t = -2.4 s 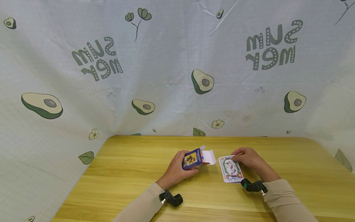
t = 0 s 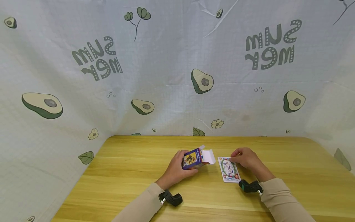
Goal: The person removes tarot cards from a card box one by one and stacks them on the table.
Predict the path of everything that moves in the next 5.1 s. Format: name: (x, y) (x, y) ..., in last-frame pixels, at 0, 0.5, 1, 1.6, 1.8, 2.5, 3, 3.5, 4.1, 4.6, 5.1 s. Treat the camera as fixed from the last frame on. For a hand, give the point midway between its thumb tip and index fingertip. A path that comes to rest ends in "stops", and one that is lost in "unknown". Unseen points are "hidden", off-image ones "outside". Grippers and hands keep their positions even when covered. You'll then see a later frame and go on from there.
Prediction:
right hand: (239, 160) (239, 159) (237, 156) (228, 154) (225, 153) (217, 154) (214, 156) (214, 157) stops

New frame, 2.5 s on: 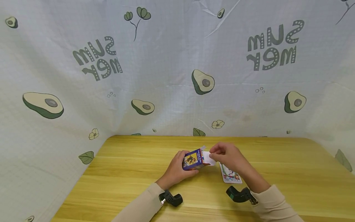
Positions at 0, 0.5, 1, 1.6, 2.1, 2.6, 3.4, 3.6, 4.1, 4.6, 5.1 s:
tarot card with colorful wheel: hidden hidden hidden hidden (204, 156) (205, 156) (206, 156) (207, 156) (212, 155) (218, 154) (221, 154)
right hand: (217, 155) (215, 157) (214, 158) (212, 160) (212, 161) (214, 160) (221, 157) (223, 157) (229, 155) (237, 154) (241, 153)

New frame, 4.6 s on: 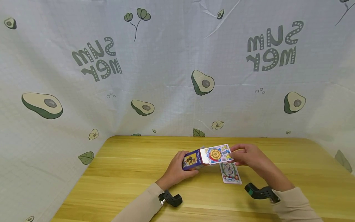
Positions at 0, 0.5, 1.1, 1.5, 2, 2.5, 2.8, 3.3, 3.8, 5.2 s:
tarot card with colorful wheel: (218, 154) (221, 155) (226, 159) (229, 162) (232, 162) (233, 165) (232, 167) (232, 168) (230, 168) (229, 172)
right hand: (237, 154) (241, 153) (244, 153) (244, 154) (246, 153) (243, 153) (242, 156) (240, 158) (238, 158) (237, 162)

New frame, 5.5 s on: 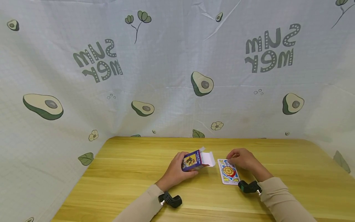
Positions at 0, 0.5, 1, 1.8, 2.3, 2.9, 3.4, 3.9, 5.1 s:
right hand: (236, 162) (236, 161) (236, 158) (232, 155) (224, 154) (216, 156) (213, 159) stops

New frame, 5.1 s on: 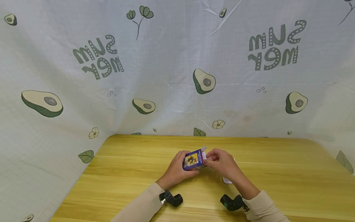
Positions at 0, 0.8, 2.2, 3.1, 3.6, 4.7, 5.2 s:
pale tarot card with blue band: hidden (206, 156) (212, 154) (219, 152) (223, 154) (232, 163) (232, 165)
right hand: (213, 161) (216, 158) (228, 154) (239, 150) (240, 150) (240, 152) (240, 154)

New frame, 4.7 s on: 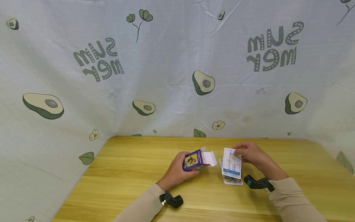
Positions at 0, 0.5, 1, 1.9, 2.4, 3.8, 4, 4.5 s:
pale tarot card with blue band: (232, 163) (232, 165) (232, 167) (232, 168) (231, 169) stops
right hand: (240, 153) (240, 155) (239, 157) (237, 158) (237, 160) stops

